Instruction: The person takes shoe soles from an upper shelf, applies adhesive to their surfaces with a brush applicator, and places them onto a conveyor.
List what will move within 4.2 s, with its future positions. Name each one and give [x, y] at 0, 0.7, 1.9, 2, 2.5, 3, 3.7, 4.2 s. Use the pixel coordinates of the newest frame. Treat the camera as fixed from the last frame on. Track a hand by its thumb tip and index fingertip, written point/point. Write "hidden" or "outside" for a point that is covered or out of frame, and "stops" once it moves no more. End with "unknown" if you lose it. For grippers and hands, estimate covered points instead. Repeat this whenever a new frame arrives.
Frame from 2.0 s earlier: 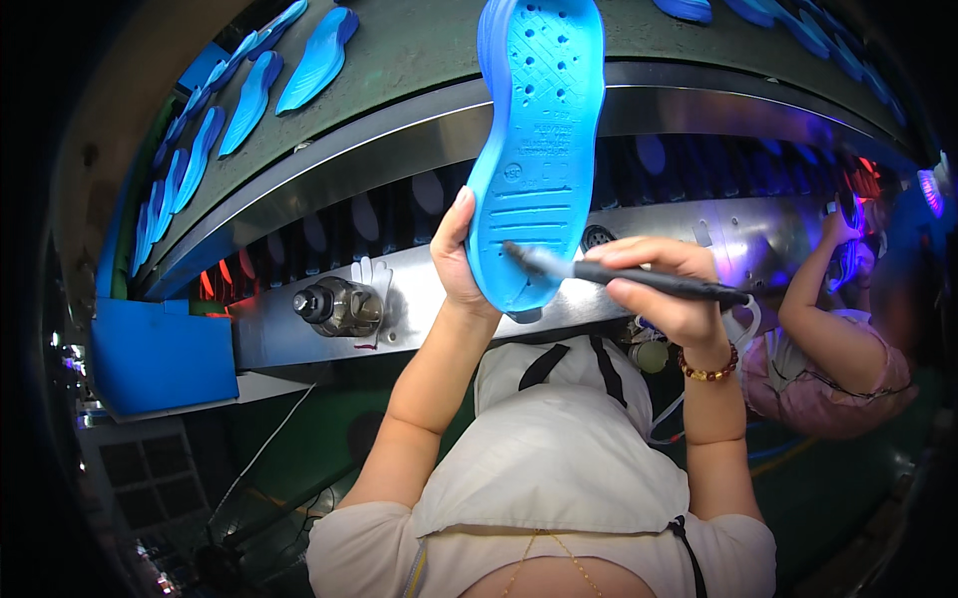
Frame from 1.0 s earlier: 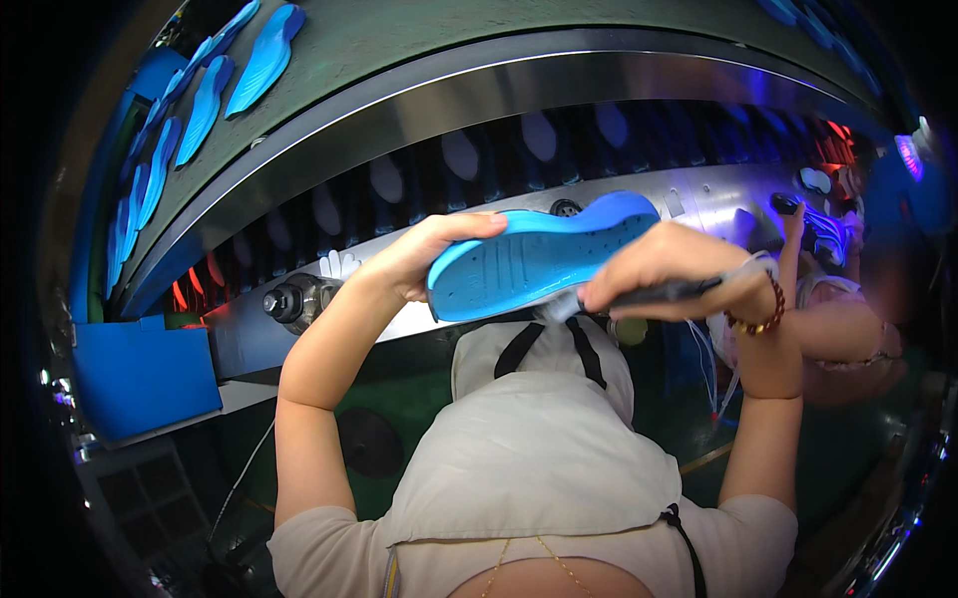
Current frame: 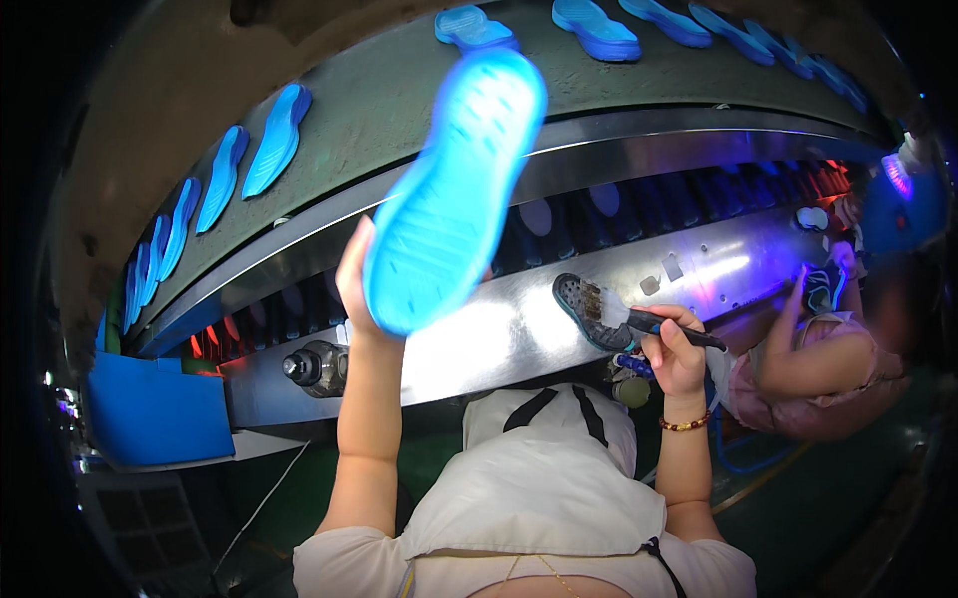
black-handled adhesive brush: [651, 323] [653, 345] [571, 265] [549, 309] [584, 304] [603, 312] [612, 352] [613, 363]
blue shoe sole: [454, 191] [381, 102] stops
blue shoe sole: [473, 27] [479, 45] [543, 329] [534, 321] [541, 327] [504, 276] [479, 248] [552, 231]
left hand: [364, 219]/[435, 192] [483, 54]/[465, 46] [481, 302]/[557, 290] [474, 302]/[533, 284] [469, 293]/[558, 286] [414, 280]/[518, 244] [376, 269]/[477, 213] [482, 278]/[531, 256]
right hand: [666, 324]/[652, 311] [647, 353]/[647, 332] [550, 267]/[544, 258] [532, 310]/[529, 290] [566, 319]/[558, 305] [593, 338]/[585, 318] [597, 368]/[589, 353] [606, 381]/[593, 361]

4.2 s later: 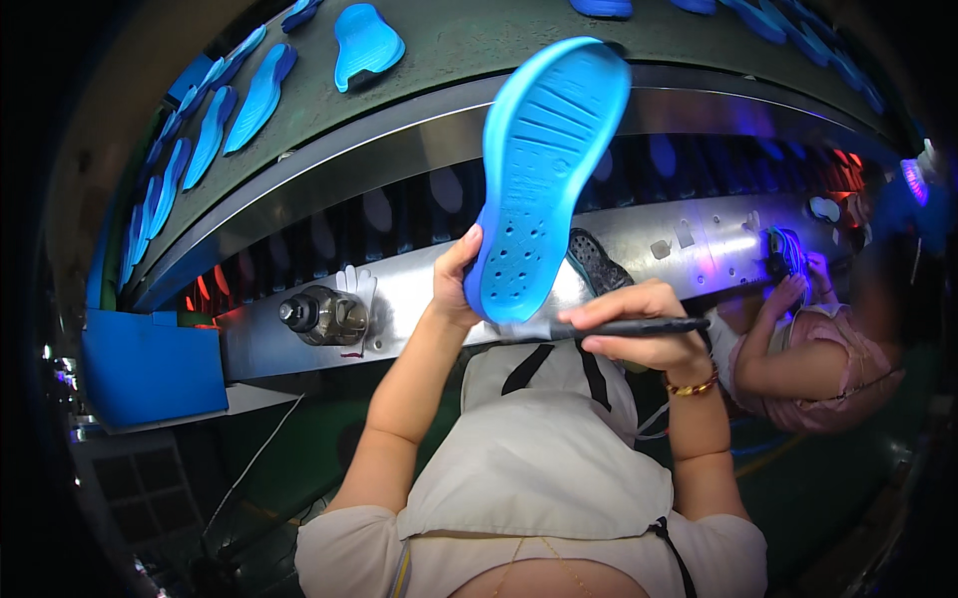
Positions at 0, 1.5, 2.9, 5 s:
black-handled adhesive brush: [602, 327] [599, 277] [619, 294] [644, 266]
blue shoe sole: [542, 179] [524, 283] [484, 198] [584, 251]
left hand: [469, 227]/[524, 208] [458, 235]/[544, 236] [389, 178]/[480, 150] [535, 236]/[571, 248]
right hand: [592, 346]/[580, 323] [583, 286]/[578, 271] [624, 302]/[612, 281] [641, 268]/[627, 258]

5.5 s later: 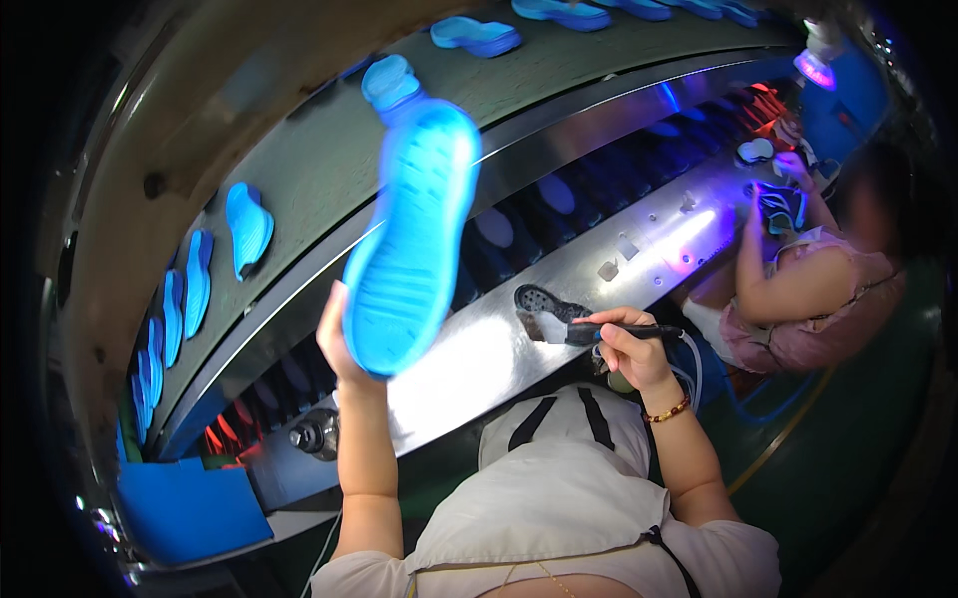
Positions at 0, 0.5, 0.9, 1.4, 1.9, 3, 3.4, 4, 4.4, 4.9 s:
black-handled adhesive brush: [596, 332] [608, 346] [612, 331] [612, 297] [557, 277] [536, 304] [570, 349] [542, 321] [546, 355] [572, 322]
blue shoe sole: [412, 239] [304, 169] stops
blue shoe sole: [391, 84] [392, 87] [424, 148] [454, 319] [513, 317] [477, 317] [420, 302] [413, 257] [494, 261] [507, 320]
left hand: [339, 284]/[387, 251] [391, 109]/[373, 96] [382, 199]/[375, 194] [405, 343]/[460, 302] [443, 302]/[524, 284] [402, 312]/[475, 275] [356, 324]/[429, 259] [382, 312]/[455, 253] [438, 290]/[488, 283] [464, 310]/[504, 311]
right hand: [599, 335]/[584, 332] [608, 350]/[600, 340] [601, 338]/[594, 323] [602, 302]/[592, 289] [552, 279]/[540, 270] [524, 333]/[512, 320] [550, 374]/[536, 363] [540, 330]/[529, 314] [543, 373]/[526, 360] [574, 354]/[556, 346]

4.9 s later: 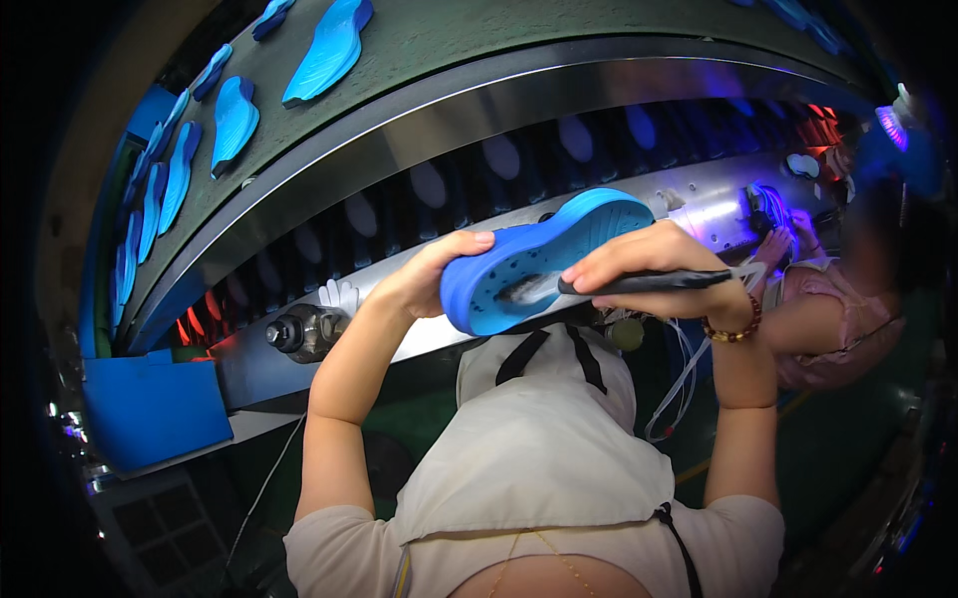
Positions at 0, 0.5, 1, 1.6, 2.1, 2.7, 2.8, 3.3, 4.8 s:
black-handled adhesive brush: [614, 283] [638, 319] [580, 358] [596, 321] [587, 302] [604, 268] [601, 274] [627, 295] [638, 187]
blue shoe sole: [542, 260] [504, 256] [478, 241] [457, 222] [500, 160] [491, 143] [496, 142] [593, 212] [556, 229]
left hand: [490, 236]/[529, 248] [397, 204]/[465, 218] [406, 208]/[491, 190] [359, 207]/[462, 159] [441, 207]/[505, 177] [422, 185]/[483, 154] [427, 180]/[485, 154] [525, 189]/[557, 205] [527, 220]/[549, 227]
right hand: [607, 318]/[589, 304] [624, 331]/[613, 313] [563, 350]/[555, 340] [587, 328]/[575, 311] [583, 306]/[575, 283] [593, 284]/[584, 261] [592, 286]/[583, 266] [617, 314]/[601, 302] [623, 172]/[619, 184]

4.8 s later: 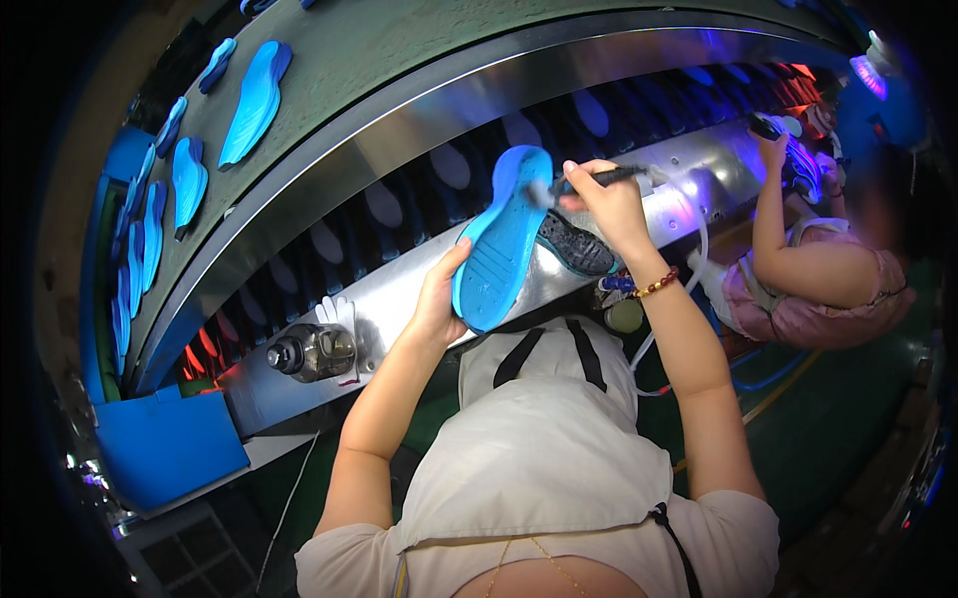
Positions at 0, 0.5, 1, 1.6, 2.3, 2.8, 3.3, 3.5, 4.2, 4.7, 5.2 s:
black-handled adhesive brush: [584, 182] [632, 265] [641, 271] [640, 252] [573, 188] [557, 301] [570, 247] [575, 258] [596, 248] [580, 264] [620, 276]
blue shoe sole: [503, 239] [458, 143] [357, 25] stops
blue shoe sole: hidden outside outside [468, 61] [528, 244] [461, 241] [500, 246] [498, 237] [435, 203] [474, 146] [573, 234]
left hand: [467, 237]/[496, 239] [363, 172]/[421, 150] outside [395, 127]/[385, 109] [447, 232]/[549, 219] [402, 246]/[472, 217] [429, 235]/[513, 209] [420, 232]/[496, 199] [343, 240]/[431, 158] [419, 216]/[482, 178] [491, 220]/[537, 230]
right hand: [564, 170]/[565, 182] [653, 257]/[627, 254] [643, 279]/[642, 261] [645, 254]/[639, 239] [573, 186]/[562, 173] [538, 311]/[531, 297] [556, 252]/[541, 234] [562, 278]/[544, 260] [589, 281]/[578, 262] [581, 276]/[566, 255] [616, 308]/[598, 295]

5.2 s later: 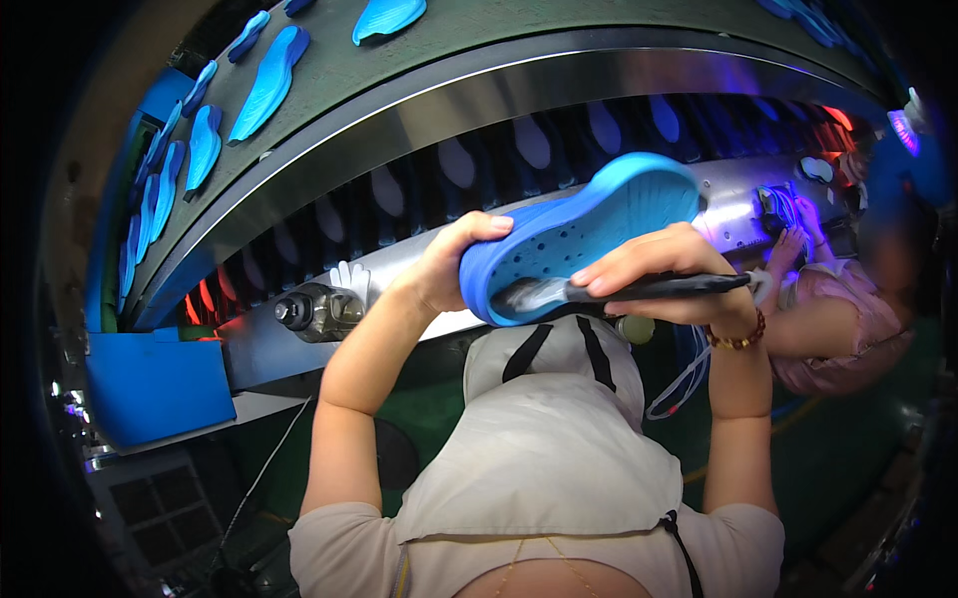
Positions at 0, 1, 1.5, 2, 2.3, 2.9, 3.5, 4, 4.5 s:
black-handled adhesive brush: [621, 290] [604, 245] [602, 243] [614, 314] [614, 304] [594, 265] [612, 327] [648, 299] [620, 262]
blue shoe sole: [576, 239] [511, 236] [507, 239] [467, 207] [461, 186] [499, 128] [546, 137] [582, 246] [559, 218]
left hand: [500, 215]/[546, 232] [433, 200]/[517, 182] [423, 203]/[512, 178] [374, 189]/[471, 147] [361, 164]/[464, 123] [437, 163]/[490, 136] [472, 143]/[524, 143] [553, 208]/[568, 227] [512, 201]/[547, 209]
right hand: [612, 322]/[595, 306] [588, 253]/[580, 232] [574, 277]/[566, 259] [601, 322]/[588, 302] [608, 320]/[599, 298] [590, 287]/[583, 262] [601, 330]/[591, 314] [634, 298]/[615, 294] [616, 274]/[592, 257]

